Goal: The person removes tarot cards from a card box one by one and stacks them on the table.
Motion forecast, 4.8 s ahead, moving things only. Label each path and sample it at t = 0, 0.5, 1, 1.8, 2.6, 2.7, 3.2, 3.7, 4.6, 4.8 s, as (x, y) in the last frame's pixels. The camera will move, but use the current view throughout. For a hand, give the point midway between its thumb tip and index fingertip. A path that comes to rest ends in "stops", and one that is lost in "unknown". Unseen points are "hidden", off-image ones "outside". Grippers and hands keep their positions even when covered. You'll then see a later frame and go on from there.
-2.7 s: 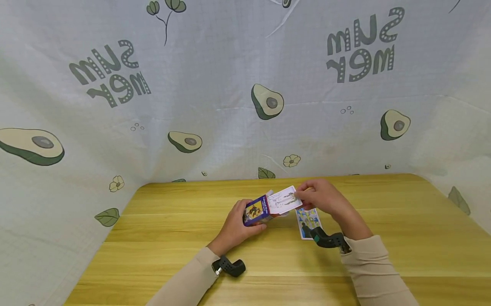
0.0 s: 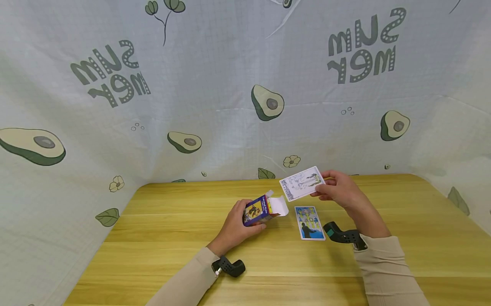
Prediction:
black-and-white line-drawing card: (302, 184) (308, 185) (308, 190) (311, 202) (311, 213) (311, 214) (310, 217) stops
right hand: (325, 184) (329, 181) (328, 181) (327, 188) (324, 200) (324, 201) (323, 205) stops

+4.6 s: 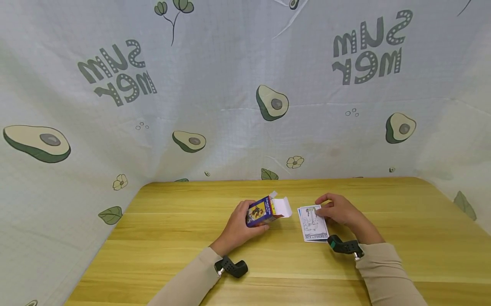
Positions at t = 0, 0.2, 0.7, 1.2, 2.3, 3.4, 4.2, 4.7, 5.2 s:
right hand: (326, 210) (326, 210) (326, 209) (325, 211) (324, 212) (324, 214) (324, 212) (313, 202) (304, 198)

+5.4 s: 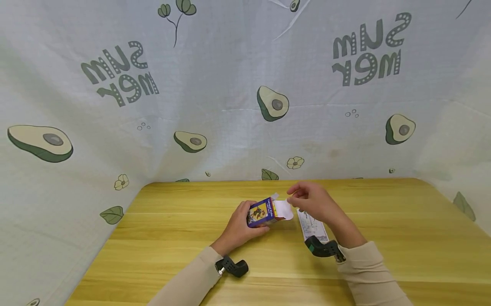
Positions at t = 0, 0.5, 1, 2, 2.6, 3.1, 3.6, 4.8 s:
colorful Lovers tarot card: hidden hidden hidden (275, 208) (277, 208) (279, 208) (281, 206) (286, 203)
right hand: (298, 198) (292, 203) (289, 207) (287, 211) (290, 212) (292, 211) (295, 207) (307, 199)

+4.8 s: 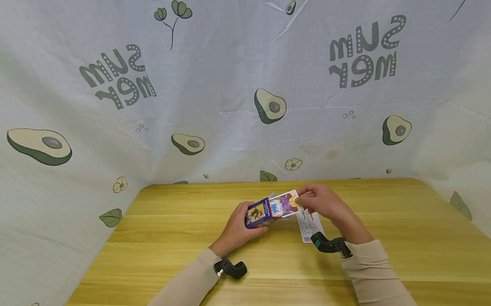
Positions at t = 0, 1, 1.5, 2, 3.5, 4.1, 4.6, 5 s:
colorful Lovers tarot card: (284, 204) (290, 201) (298, 200) (306, 201) (314, 213) (314, 218) (312, 221) (312, 221)
right hand: (305, 200) (316, 196) (322, 193) (329, 190) (326, 199) (325, 204) (325, 208) (325, 209)

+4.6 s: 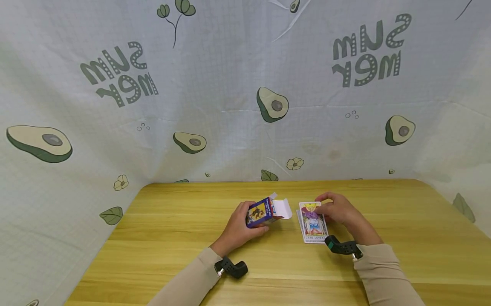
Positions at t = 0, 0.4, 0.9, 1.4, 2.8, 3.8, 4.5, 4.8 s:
colorful Lovers tarot card: (313, 221) (313, 221) (313, 223) (313, 224) (311, 226) (308, 237) stops
right hand: (326, 208) (326, 209) (326, 211) (325, 212) (324, 213) (307, 203) (293, 210) (289, 213)

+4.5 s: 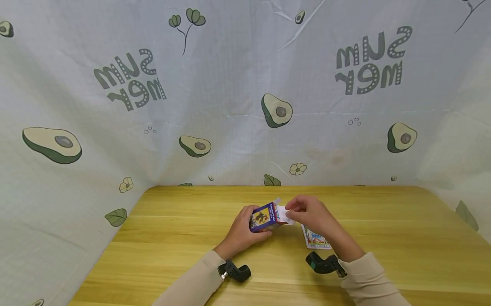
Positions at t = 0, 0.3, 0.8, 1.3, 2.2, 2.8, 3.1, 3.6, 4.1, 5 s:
World tarot card with oval wreath: hidden hidden (278, 211) (278, 212) (280, 212) (284, 212) (287, 211) (291, 209) (298, 208) (313, 217)
right hand: (296, 214) (292, 217) (290, 219) (291, 220) (292, 218) (299, 214) (304, 211) (314, 209) (324, 205) (333, 207)

